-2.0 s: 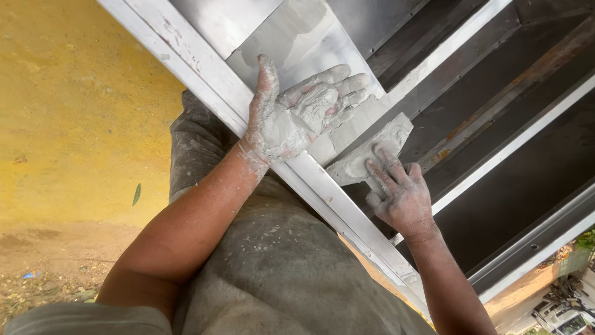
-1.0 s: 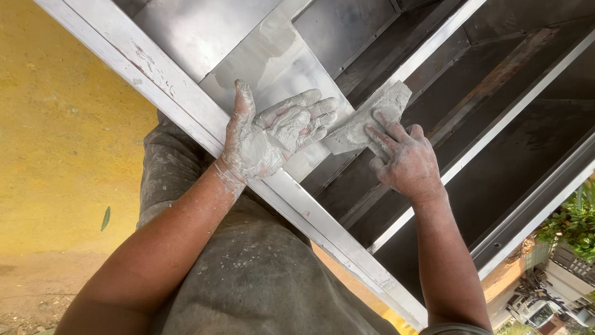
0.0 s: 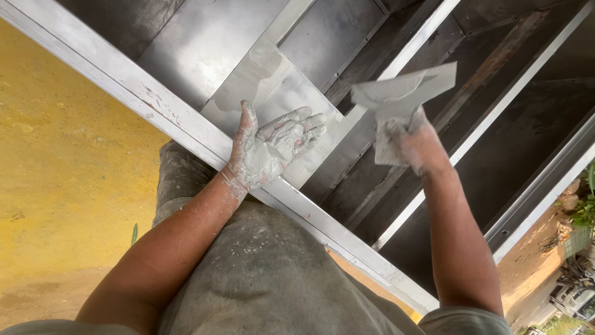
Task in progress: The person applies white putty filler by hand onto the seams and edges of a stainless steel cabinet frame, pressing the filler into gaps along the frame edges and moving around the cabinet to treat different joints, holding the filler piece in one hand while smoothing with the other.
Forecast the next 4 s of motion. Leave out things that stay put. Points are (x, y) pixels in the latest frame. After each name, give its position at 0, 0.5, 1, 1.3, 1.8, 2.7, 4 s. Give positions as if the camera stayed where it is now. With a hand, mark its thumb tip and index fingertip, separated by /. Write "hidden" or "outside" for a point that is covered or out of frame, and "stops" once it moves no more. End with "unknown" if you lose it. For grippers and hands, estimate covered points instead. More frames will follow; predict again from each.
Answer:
putty-coated wide scraper: (402, 100) (369, 188) (310, 192) outside hidden hidden outside
left hand: (241, 101)/(308, 113) (261, 32)/(270, 8) (202, 313)/(257, 172) unknown
right hand: (390, 122)/(398, 103) (345, 206)/(347, 188) (319, 229)/(290, 175) (85, 248)/outside unknown

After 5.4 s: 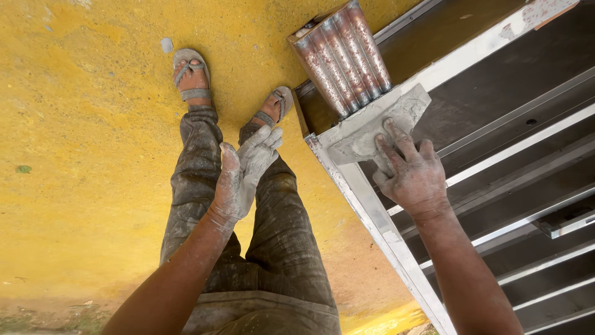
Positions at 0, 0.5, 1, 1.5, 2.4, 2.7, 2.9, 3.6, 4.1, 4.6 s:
putty-coated wide scraper: (378, 130) (408, 125) (422, 140) (440, 89) (274, 195) (315, 167) (297, 196) (326, 210) (353, 215) (269, 117)
left hand: (222, 148)/(267, 132) (215, 143)/(260, 129) (263, 132)/(314, 119) outside/(299, 17) (205, 29)/(239, 91) (233, 97)/(248, 133) (232, 96)/(248, 135) (273, 130)/(268, 151) (298, 122)/(269, 147) outside
right hand: (379, 166)/(379, 137) (406, 158)/(406, 126) (399, 175)/(412, 143) (414, 98)/(425, 82) (249, 204)/(269, 184) (280, 176)/(305, 162) (274, 198)/(302, 182) (301, 209)/(324, 197) (349, 210)/(352, 215) (265, 118)/(264, 107)

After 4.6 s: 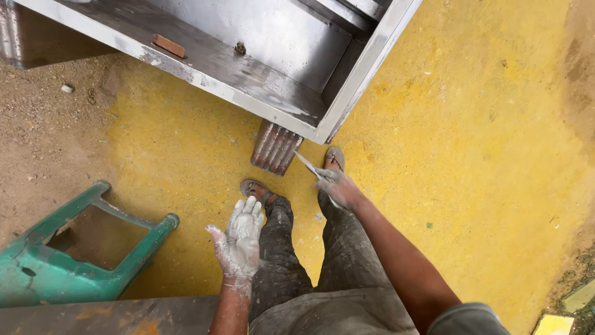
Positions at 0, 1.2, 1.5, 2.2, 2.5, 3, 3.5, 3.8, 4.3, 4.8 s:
putty-coated wide scraper: (316, 173) (343, 161) (337, 129) (370, 99) (385, 83) (395, 117) (357, 93) (320, 178) (340, 200) (264, 170)
left hand: (203, 225)/(242, 197) (187, 164)/(241, 120) (237, 191)/(278, 165) (255, 187)/(292, 167) (252, 180)/(287, 161) (252, 174)/(291, 154) (234, 194)/(266, 175) (231, 189)/(248, 175) (224, 171)/(248, 136) (193, 64)/(223, 57)
right hand: (314, 185)/(314, 171) (353, 190)/(340, 170) (351, 159)/(338, 138) (390, 134)/(372, 115) (399, 118)/(382, 96) (418, 137)/(400, 102) (347, 115)/(361, 100) (318, 200)/(326, 202) (347, 229)/(335, 197) (285, 196)/(261, 170)

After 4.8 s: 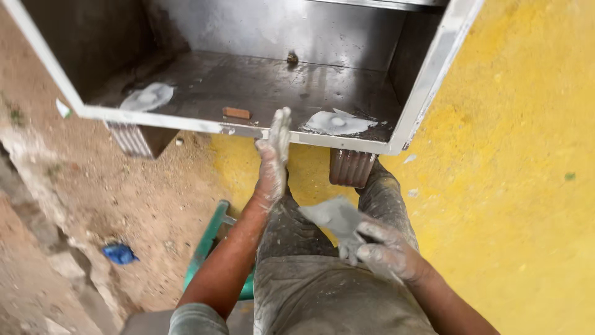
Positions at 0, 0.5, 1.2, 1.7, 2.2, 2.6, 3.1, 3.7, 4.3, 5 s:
putty-coated wide scraper: (342, 223) (367, 169) (372, 163) (361, 180) (371, 192) (372, 159) (287, 165) (372, 189) (363, 206) (190, 208)
left hand: (258, 146)/(280, 111) (255, 167)/(280, 163) (280, 177)/(302, 176) (281, 179)/(302, 177) (280, 184)/(303, 183) (274, 184)/(295, 181) (269, 204)/(278, 200) (278, 191)/(291, 190) (269, 180)/(295, 177) (174, 170)/(216, 160)
right hand: (366, 254)/(340, 218) (349, 196)/(364, 172) (351, 186)/(367, 166) (346, 199)/(361, 177) (364, 210)/(374, 189) (354, 180)/(368, 159) (284, 200)/(293, 173) (359, 212)/(373, 188) (358, 224)/(366, 203) (199, 234)/(187, 207)

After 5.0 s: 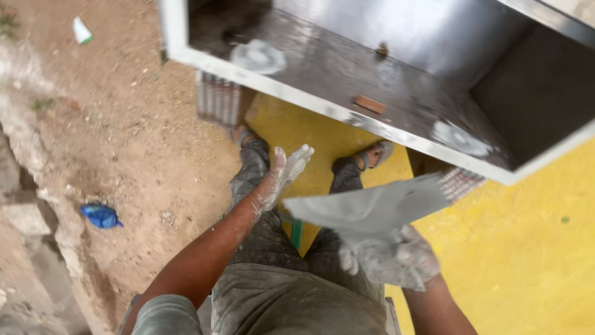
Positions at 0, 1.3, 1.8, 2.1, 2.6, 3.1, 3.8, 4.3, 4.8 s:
putty-coated wide scraper: (372, 216) (245, 28) (275, 16) outside (223, 46) (221, 116) (240, 113) (284, 109) (294, 115)
left hand: (276, 151)/(307, 146) (149, 147)/(200, 126) (144, 123)/(201, 106) (135, 107)/(196, 99) (11, 99)/(95, 100) (52, 67)/(129, 67) (76, 85)/(146, 90) (106, 98)/(169, 106) (150, 119)/(203, 128)
right hand: (399, 252)/(358, 211) (267, 69)/(244, 41) (279, 55)/(270, 17) outside (196, 68)/(216, 39) (198, 141)/(218, 114) (221, 131)/(233, 104) (257, 133)/(270, 111) (268, 134)/(285, 114)

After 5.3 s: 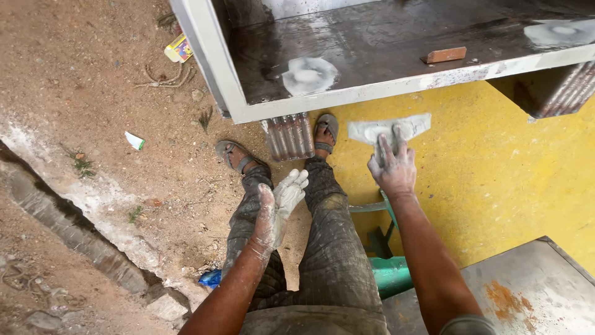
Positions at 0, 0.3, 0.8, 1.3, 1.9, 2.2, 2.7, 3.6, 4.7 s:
putty-coated wide scraper: (390, 131) (299, 120) (293, 155) (305, 132) (333, 133) (362, 105) (392, 118) (504, 113) (417, 134)
left hand: (260, 189)/(296, 172) (238, 198)/(272, 181) (199, 208)/(240, 183) (204, 200)/(246, 178) (236, 195)/(273, 177) (245, 191)/(282, 172) (266, 183)/(302, 168) (277, 182)/(312, 171) (184, 215)/(215, 196)
right hand: (370, 156)/(378, 129) (294, 158)/(289, 133) (286, 190)/(290, 159) (293, 172)/(300, 138) (317, 167)/(327, 135) (349, 144)/(356, 114) (377, 149)/(386, 123) (463, 124)/(476, 107) (385, 138)/(389, 122)

